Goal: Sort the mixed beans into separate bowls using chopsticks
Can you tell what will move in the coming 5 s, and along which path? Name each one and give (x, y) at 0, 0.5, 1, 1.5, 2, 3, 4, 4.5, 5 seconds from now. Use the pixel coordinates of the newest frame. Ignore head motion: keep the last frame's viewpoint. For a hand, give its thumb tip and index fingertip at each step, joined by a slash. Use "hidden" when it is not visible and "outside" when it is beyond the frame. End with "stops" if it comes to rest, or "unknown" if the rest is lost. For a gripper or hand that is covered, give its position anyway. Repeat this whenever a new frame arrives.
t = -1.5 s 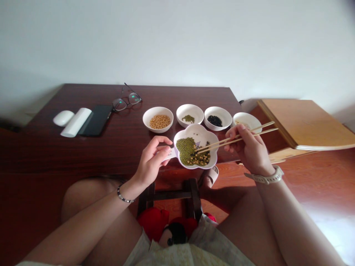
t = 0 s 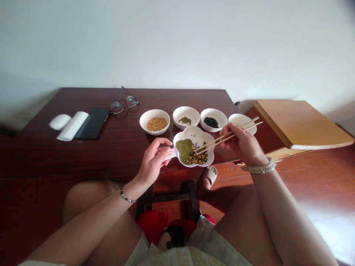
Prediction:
white flower-shaped dish with handle: (194, 146) (194, 146) (193, 147) (191, 149) (184, 149) (162, 152) (154, 153) (150, 158) (156, 167)
pair of wooden chopsticks: (229, 136) (227, 136) (227, 135) (247, 123) (245, 121) (193, 136) (185, 131) (186, 119) (191, 121)
left hand: (171, 149)/(170, 147) (171, 149)/(170, 147) (171, 149)/(170, 147) (167, 150)/(167, 149) (159, 152)/(160, 150) (136, 157)/(137, 155) (127, 159)/(129, 157) (122, 163)/(126, 161) (127, 167)/(134, 164)
right hand: (230, 122)/(225, 135) (227, 123)/(224, 135) (228, 122)/(225, 134) (254, 109)/(249, 122) (255, 107)/(246, 119) (192, 122)/(192, 135) (184, 117)/(187, 130) (187, 106)/(186, 118) (193, 108)/(191, 120)

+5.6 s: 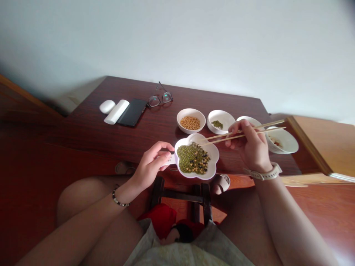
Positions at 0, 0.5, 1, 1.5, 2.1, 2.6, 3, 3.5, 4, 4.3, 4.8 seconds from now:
white flower-shaped dish with handle: (196, 157) (197, 155) (196, 157) (190, 158) (189, 157) (195, 150) (207, 150) (214, 152) stops
pair of wooden chopsticks: (246, 132) (240, 136) (241, 129) (227, 121) (228, 119) (249, 125) (250, 135) (260, 139) (261, 140) (261, 141) (262, 137)
left hand: (171, 153)/(173, 152) (172, 152)/(174, 151) (171, 154)/(171, 153) (164, 156)/(165, 155) (164, 155)/(165, 155) (169, 149)/(169, 149) (181, 149)/(181, 149) (188, 149)/(187, 149) stops
right hand: (243, 120)/(234, 133) (239, 122)/(231, 137) (248, 114)/(243, 127) (234, 107)/(228, 119) (234, 105)/(226, 118) (260, 109)/(250, 124) (254, 121)/(245, 134) (264, 124)/(254, 139) (267, 125)/(255, 139) (266, 126)/(254, 140) (269, 122)/(260, 136)

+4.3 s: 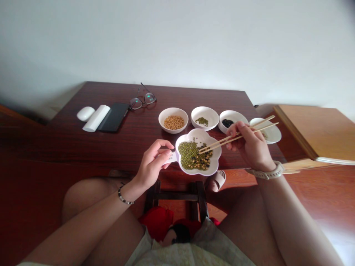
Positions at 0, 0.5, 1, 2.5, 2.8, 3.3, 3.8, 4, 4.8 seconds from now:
white flower-shaped dish with handle: (198, 151) (196, 152) (187, 156) (193, 153) (198, 153) (198, 152) (196, 153) (194, 152) (186, 152)
pair of wooden chopsticks: (238, 136) (239, 132) (229, 123) (234, 138) (237, 139) (239, 138) (237, 139) (235, 137) (222, 138)
left hand: (171, 152)/(171, 151) (170, 151)/(170, 151) (163, 155)/(163, 154) (168, 153)/(168, 152) (173, 152)/(173, 151) (174, 151)/(174, 151) (173, 151)/(172, 151) (170, 152)/(170, 151) (161, 152)/(162, 152)
right hand: (240, 121)/(233, 136) (242, 116)/(237, 131) (235, 107)/(234, 120) (233, 124)/(231, 138) (237, 125)/(233, 139) (237, 125)/(233, 139) (234, 125)/(231, 140) (233, 124)/(230, 138) (218, 125)/(218, 140)

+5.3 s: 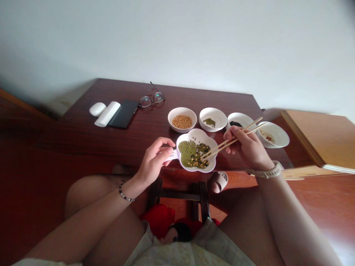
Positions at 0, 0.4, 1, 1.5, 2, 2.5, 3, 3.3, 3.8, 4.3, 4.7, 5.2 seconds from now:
white flower-shaped dish with handle: (197, 150) (200, 151) (200, 150) (197, 150) (195, 151) (193, 150) (193, 150) (192, 151) (189, 156) (186, 149) (190, 147) (200, 150)
pair of wooden chopsticks: (233, 139) (232, 142) (236, 139) (234, 139) (229, 140) (228, 138) (227, 139) (229, 136) (219, 121) (215, 117) (228, 120) (235, 139)
left hand: (173, 149)/(173, 149) (177, 150)/(176, 149) (176, 149)/(176, 148) (174, 149)/(174, 149) (171, 150)/(171, 150) (170, 149)/(170, 149) (169, 149)/(170, 150) (168, 150)/(168, 150) (165, 151)/(165, 152) (159, 148)/(160, 148) (164, 146)/(164, 147) (175, 148)/(174, 149)
right hand: (231, 126)/(229, 140) (230, 129)/(228, 143) (233, 127)/(231, 141) (231, 127)/(229, 141) (227, 127)/(224, 141) (226, 127)/(223, 140) (226, 126)/(224, 140) (228, 122)/(228, 135) (225, 106)/(223, 119) (220, 104)/(214, 117) (235, 105)/(231, 119) (236, 124)/(232, 139)

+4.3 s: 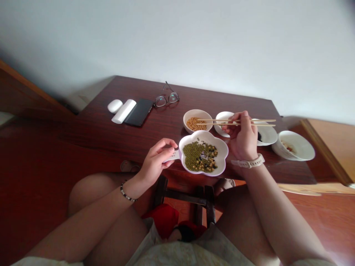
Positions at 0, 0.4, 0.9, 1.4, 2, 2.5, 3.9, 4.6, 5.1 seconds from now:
white flower-shaped dish with handle: (203, 153) (208, 151) (217, 155) (223, 156) (222, 157) (216, 157) (214, 159) (226, 155) (229, 155)
pair of wooden chopsticks: (237, 122) (252, 127) (259, 147) (262, 151) (263, 154) (256, 154) (247, 152) (259, 153) (263, 155)
left hand: (176, 149)/(176, 149) (181, 148)/(180, 149) (192, 151)/(190, 152) (197, 153)/(195, 153) (196, 153)/(195, 154) (190, 153)/(188, 154) (189, 155)/(188, 156) (202, 152)/(200, 153) (205, 151)/(202, 152)
right hand: (245, 109)/(234, 122) (263, 111)/(254, 125) (262, 131)/(255, 147) (265, 136)/(254, 150) (267, 139)/(256, 154) (260, 139)/(249, 152) (249, 140)/(243, 149) (268, 138)/(253, 150) (271, 140)/(257, 152)

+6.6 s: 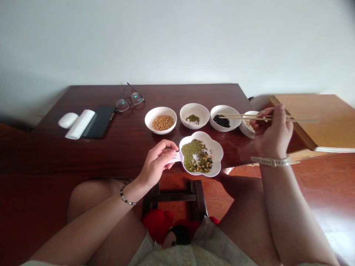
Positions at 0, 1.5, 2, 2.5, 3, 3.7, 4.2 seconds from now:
pair of wooden chopsticks: (268, 118) (237, 131) (235, 129) (236, 129) (268, 120) (245, 128) (245, 130)
right hand: (281, 104)/(266, 116) (238, 117)/(224, 133) (237, 115)/(225, 131) (241, 113)/(232, 128) (279, 107)/(264, 121) (248, 113)/(236, 129) (248, 115)/(234, 132)

